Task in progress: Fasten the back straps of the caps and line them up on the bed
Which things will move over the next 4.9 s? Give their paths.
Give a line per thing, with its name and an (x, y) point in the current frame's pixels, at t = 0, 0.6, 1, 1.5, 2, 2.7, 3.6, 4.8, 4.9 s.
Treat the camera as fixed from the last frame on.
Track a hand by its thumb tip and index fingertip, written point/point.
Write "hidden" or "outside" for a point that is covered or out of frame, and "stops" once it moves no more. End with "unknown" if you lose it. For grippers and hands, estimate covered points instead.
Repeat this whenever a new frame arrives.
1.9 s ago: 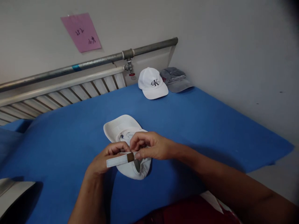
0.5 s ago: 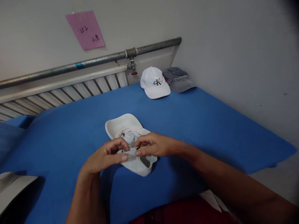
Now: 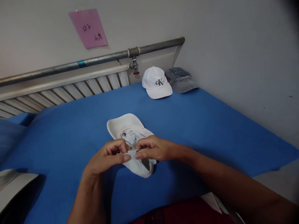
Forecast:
left hand: (129, 157)/(123, 157) (127, 159)/(120, 159) (127, 157)/(129, 145) (127, 151)/(127, 153) (127, 153)/(132, 145) (129, 150)/(131, 149) (134, 147)/(129, 140) stops
right hand: (135, 157)/(141, 157) (132, 157)/(141, 158) (135, 149)/(141, 153) (135, 150)/(130, 144) (135, 151)/(135, 150) (134, 149)/(137, 151) (140, 149)/(143, 152) stops

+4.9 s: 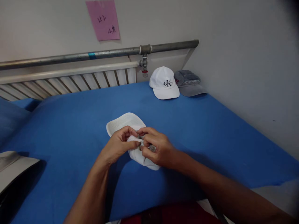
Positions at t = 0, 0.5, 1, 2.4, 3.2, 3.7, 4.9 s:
white cap with dark polo logo: (135, 141) (135, 141) (136, 141) (142, 142) (141, 143) (142, 144) (137, 154)
left hand: (140, 144)/(137, 137) (140, 145)/(137, 138) (139, 143)/(136, 137) (140, 147)/(143, 147) (143, 156)/(135, 158) (139, 152)/(130, 156) (122, 170)/(130, 167)
right hand: (144, 146)/(148, 151) (140, 148)/(145, 151) (142, 146)/(143, 142) (151, 147)/(152, 146) (147, 151)/(149, 150) (152, 148)/(151, 145) (157, 138)/(151, 136)

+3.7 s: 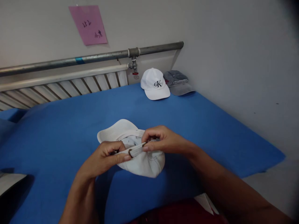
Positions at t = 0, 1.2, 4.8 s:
white cap with dark polo logo: (133, 147) (127, 158) (111, 167)
left hand: (130, 155)/(122, 161) (111, 176)/(120, 173) unknown
right hand: (142, 150)/(143, 147) (148, 139)/(142, 138) (135, 146)/(134, 143)

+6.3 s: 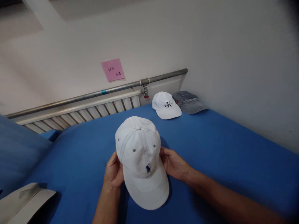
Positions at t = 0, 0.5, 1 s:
white cap with dark polo logo: (142, 161) (144, 165) (147, 166)
left hand: (122, 150)/(123, 146) (127, 153)/(132, 147) (129, 153)/(132, 147)
right hand: (156, 150)/(157, 149) (160, 145)/(161, 146) (164, 137)/(157, 139)

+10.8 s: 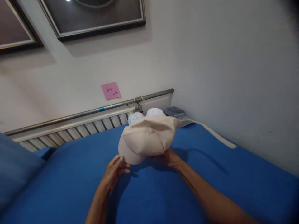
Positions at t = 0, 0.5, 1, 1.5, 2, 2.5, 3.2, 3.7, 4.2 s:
beige cap: (147, 138) (135, 177) (131, 175) (128, 172) (128, 171) (131, 171) (135, 169) stops
left hand: (125, 157)/(127, 156) (115, 164)/(121, 157) (121, 184)/(124, 180) (113, 171)/(114, 172) (115, 168)/(117, 167) (118, 170)/(120, 166) (119, 167)/(119, 165) (118, 166)/(119, 165) (121, 165)/(122, 165)
right hand: (152, 146)/(150, 146) (143, 162)/(147, 165) (149, 158)/(147, 164) (149, 162)/(141, 163) (131, 198)/(121, 202) (129, 162)/(129, 165) (133, 166)/(134, 172) (133, 167)/(135, 173) (131, 169)/(133, 175)

